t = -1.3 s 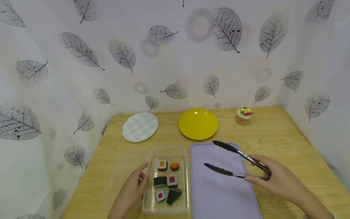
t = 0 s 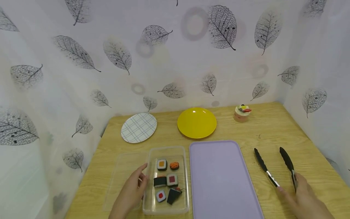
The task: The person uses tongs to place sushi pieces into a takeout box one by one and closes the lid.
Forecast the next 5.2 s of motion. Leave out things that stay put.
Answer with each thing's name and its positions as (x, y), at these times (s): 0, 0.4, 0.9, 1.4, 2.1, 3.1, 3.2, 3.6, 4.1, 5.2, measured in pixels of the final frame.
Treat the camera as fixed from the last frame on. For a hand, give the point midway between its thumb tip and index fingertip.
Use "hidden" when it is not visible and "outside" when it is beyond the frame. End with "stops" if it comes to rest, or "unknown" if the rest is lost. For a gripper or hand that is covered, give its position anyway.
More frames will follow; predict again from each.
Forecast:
clear plastic box lid: (127, 180) (127, 180) (127, 180) (127, 180) (123, 179) (120, 147) (122, 144) (138, 149) (157, 162) (163, 179)
left hand: (148, 171) (147, 170) (122, 163) (112, 164) (110, 165) (93, 151) (97, 150) (111, 153) (134, 163) (144, 178)
right hand: (290, 180) (281, 181) (200, 170) (110, 178) (121, 161) (141, 135) (146, 132) (155, 140) (161, 163) (165, 187)

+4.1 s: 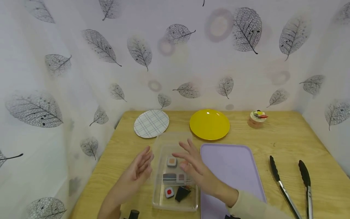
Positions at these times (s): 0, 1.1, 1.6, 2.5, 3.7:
clear plastic box lid: (172, 159) (176, 176) (177, 176) (176, 177) hidden
left hand: (150, 158) (157, 173) (159, 161) (175, 149) unknown
right hand: (176, 160) (178, 184) (188, 156) (176, 146) unknown

